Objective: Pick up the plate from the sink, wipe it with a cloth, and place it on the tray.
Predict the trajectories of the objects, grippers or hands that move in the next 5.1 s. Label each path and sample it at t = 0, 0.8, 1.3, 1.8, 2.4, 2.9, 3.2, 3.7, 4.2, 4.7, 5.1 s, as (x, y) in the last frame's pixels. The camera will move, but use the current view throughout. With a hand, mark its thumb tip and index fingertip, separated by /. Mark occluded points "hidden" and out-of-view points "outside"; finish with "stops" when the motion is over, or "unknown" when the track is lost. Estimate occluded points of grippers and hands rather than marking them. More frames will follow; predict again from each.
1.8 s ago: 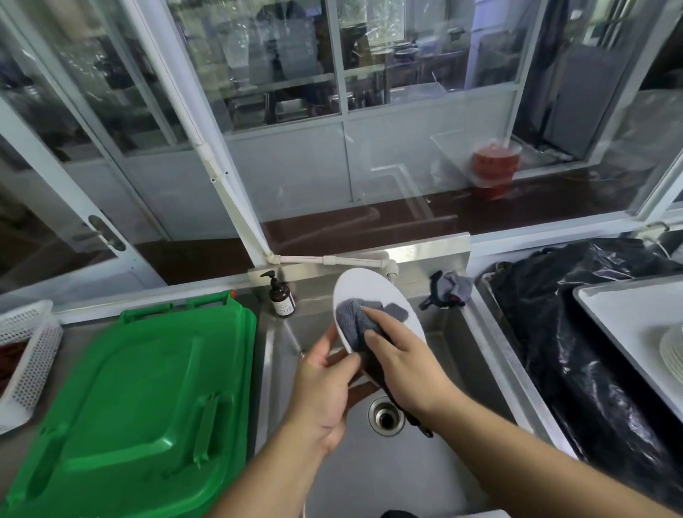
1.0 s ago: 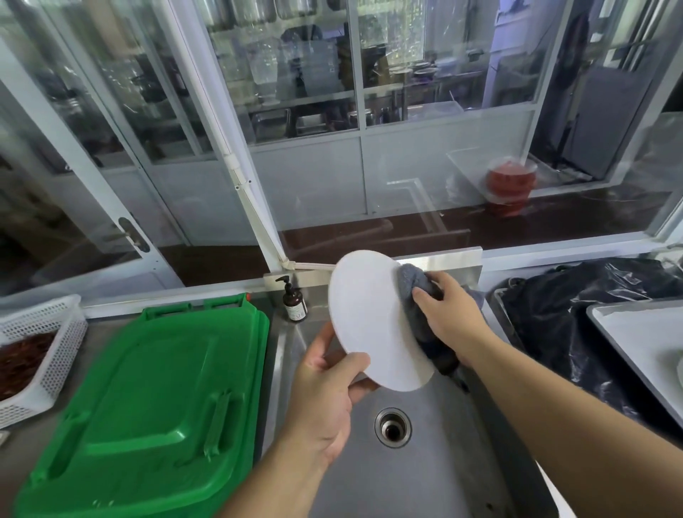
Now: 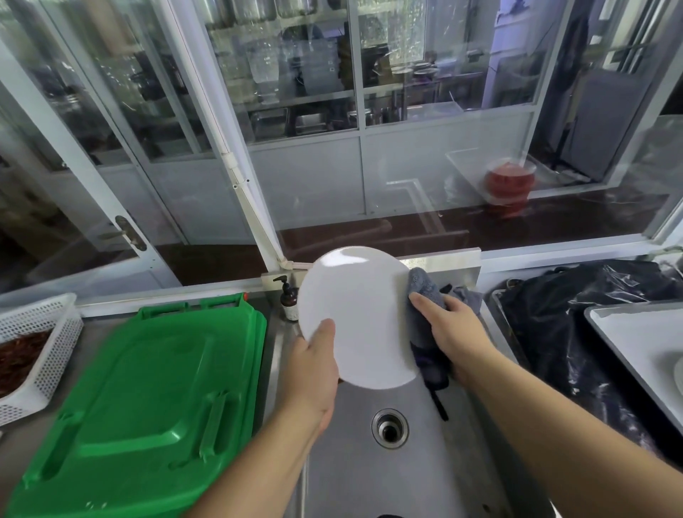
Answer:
white round plate: (365, 317) (363, 316) (369, 313) (370, 324) (379, 321) (383, 309) (379, 307) (381, 311) (377, 303) (377, 306) (378, 299)
gray cloth with purple patch and black loop: (427, 329) (424, 326) (418, 344) (428, 328) (434, 345) (429, 342) (422, 351) (437, 329) (419, 348) (435, 327) (417, 346)
left hand: (334, 321)/(344, 311) (313, 296)/(331, 303) (339, 324)/(346, 323) (326, 308)/(338, 309) (339, 319)/(343, 314) (362, 329)/(354, 297) (367, 333)/(346, 303) (344, 321)/(346, 285) (369, 340)/(344, 296) (344, 317)/(349, 288) (388, 350)/(359, 307)
right hand: (412, 292)/(413, 296) (407, 294)/(407, 302) (412, 310)/(410, 319) (412, 294)/(413, 303) (418, 315)/(415, 324) (419, 309)/(418, 323) (415, 317)/(406, 331) (419, 298)/(420, 311) (412, 311)/(403, 325) (415, 295)/(416, 305) (412, 309)/(399, 323)

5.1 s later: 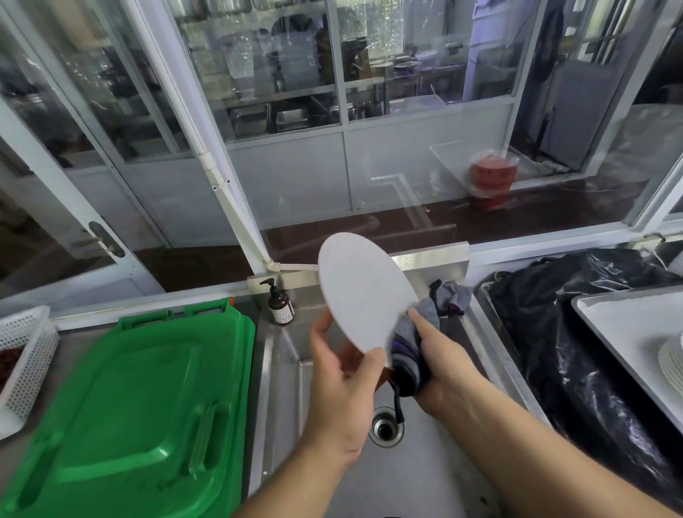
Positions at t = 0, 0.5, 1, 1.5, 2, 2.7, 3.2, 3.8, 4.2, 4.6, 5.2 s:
white round plate: (369, 302) (365, 308) (373, 306) (369, 312) (408, 356) (408, 346) (383, 324) (381, 328) (379, 332) (366, 337) (355, 348)
gray cloth with purple patch and black loop: (411, 348) (432, 318) (413, 353) (410, 357) (387, 303) (370, 321) (399, 345) (423, 377) (436, 389) (438, 380) (444, 360)
left hand: (381, 356)/(350, 313) (319, 306)/(332, 287) (365, 334)/(344, 292) (363, 334)/(348, 299) (377, 359)/(372, 312) (374, 357)/(369, 315) (382, 358)/(368, 299) (417, 385)/(390, 305) (310, 329)/(311, 324) (310, 341)/(321, 328) (300, 344)/(308, 329)
right hand: (404, 310)/(391, 324) (406, 286)/(405, 297) (403, 314)/(393, 332) (401, 325)/(421, 325) (375, 295)/(366, 265) (365, 325)/(351, 290) (403, 319)/(397, 309) (401, 304)/(390, 311) (426, 307)/(404, 328) (443, 314)/(408, 320) (422, 327)/(411, 325)

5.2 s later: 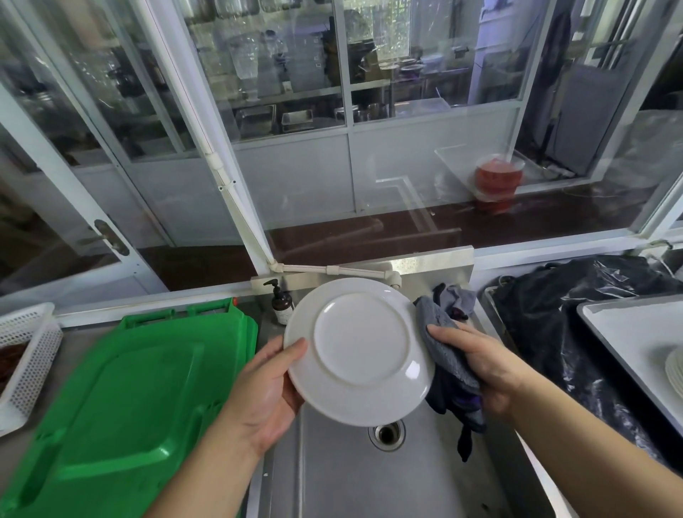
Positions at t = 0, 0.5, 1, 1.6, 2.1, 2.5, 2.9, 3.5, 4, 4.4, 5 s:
white round plate: (360, 351) (370, 341) (369, 333) (365, 328) (373, 345) (368, 329) (379, 353) (369, 339) (368, 332) (375, 338) (362, 309)
gray cloth with purple patch and black loop: (449, 365) (442, 361) (449, 349) (424, 355) (449, 342) (430, 352) (459, 341) (444, 355) (440, 350) (452, 354) (415, 351)
left hand: (305, 347)/(313, 332) (342, 357)/(349, 336) (361, 365)/(355, 332) (350, 338)/(352, 320) (315, 315)/(335, 311) (340, 334)/(345, 319) (318, 313)/(340, 308) (333, 338)/(341, 327) (337, 327)/(348, 320) (340, 342)/(354, 327) (371, 341)/(380, 320)
right hand: (428, 331)/(417, 329) (426, 317)/(417, 326) (434, 310)/(421, 314) (420, 317)/(412, 327) (429, 301)/(417, 310) (424, 317)/(412, 323) (434, 306)/(417, 314) (428, 318)/(413, 326) (430, 309)/(416, 317) (435, 315)/(417, 323) (422, 313)/(416, 310)

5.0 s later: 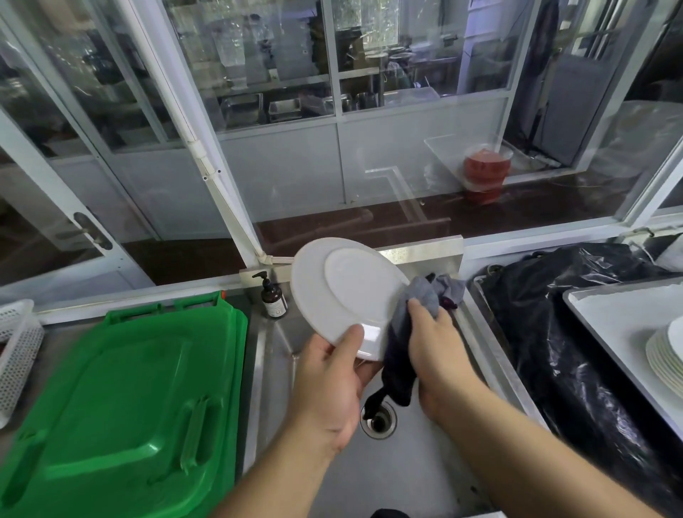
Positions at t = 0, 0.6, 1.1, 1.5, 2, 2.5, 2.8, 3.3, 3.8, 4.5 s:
white round plate: (351, 298) (387, 352) (358, 333) (378, 355) (363, 338) (381, 336) (396, 338) (412, 354) (441, 381) outside
gray cloth with purple patch and black loop: (404, 340) (373, 319) (395, 349) (360, 317) (402, 338) (395, 363) (429, 375) (475, 401) (525, 464) outside
left hand: (360, 330)/(369, 309) (383, 370)/(393, 353) (368, 356)/(376, 339) (373, 373)/(385, 354) (367, 371)/(371, 356) (389, 389)/(404, 380) (403, 402)/(410, 341) (352, 371)/(340, 350) (376, 374)/(394, 377) (628, 499)/(658, 505)
right hand: (411, 301)/(406, 299) (362, 307)/(350, 283) (395, 320)/(397, 303) (349, 321)/(334, 294) (406, 294)/(396, 305) (387, 282)/(378, 326) (408, 336)/(407, 333) (455, 358)/(451, 348) (503, 399)/(508, 393) outside

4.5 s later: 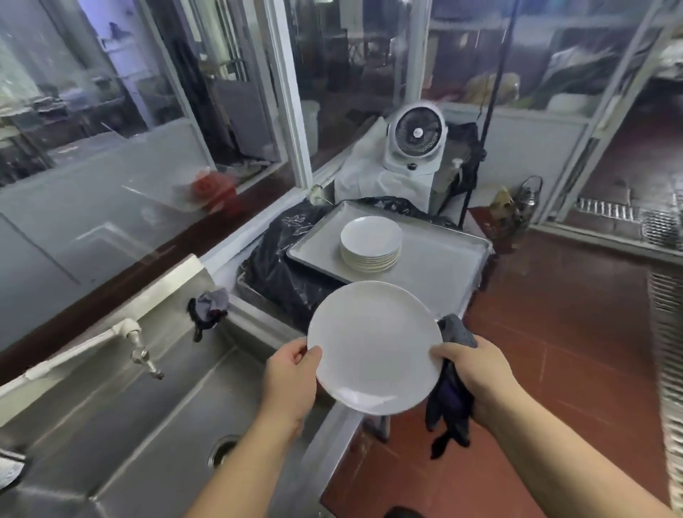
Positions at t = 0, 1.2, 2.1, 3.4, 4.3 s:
white round plate: (375, 347) (651, 281) (535, 207) (385, 226) (377, 230)
gray cloth with purple patch and black loop: (450, 385) outside (575, 235) (412, 225) (405, 232)
left hand: (317, 348)/(329, 339) (600, 260)/(613, 260) (507, 217)/(521, 208) (371, 247)/(371, 245) (361, 248)/(365, 245)
right hand: (432, 355)/(435, 346) outside (569, 207)/(564, 203) (401, 208)/(396, 207) (393, 216)/(389, 213)

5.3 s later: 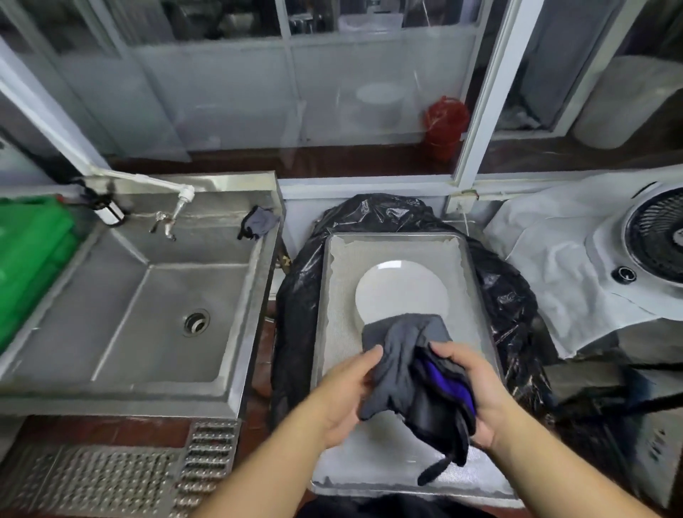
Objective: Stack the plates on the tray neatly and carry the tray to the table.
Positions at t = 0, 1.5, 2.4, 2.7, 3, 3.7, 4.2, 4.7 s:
gray cloth with purple patch and black loop: (418, 379) (236, 399) (229, 397) (208, 393) stops
left hand: (386, 352)/(396, 354) (201, 395)/(202, 392) (199, 393)/(202, 380) (248, 382)/(252, 366) (298, 381)/(298, 364) (363, 335)/(362, 336) (366, 296)/(367, 303) (373, 290)/(370, 304)
right hand: (423, 350)/(396, 356) (251, 383)/(253, 386) (259, 380)/(264, 377) (284, 378)/(284, 373) (347, 385)/(347, 380) (453, 307)/(449, 326) (429, 283)/(428, 301) (416, 292)/(419, 303)

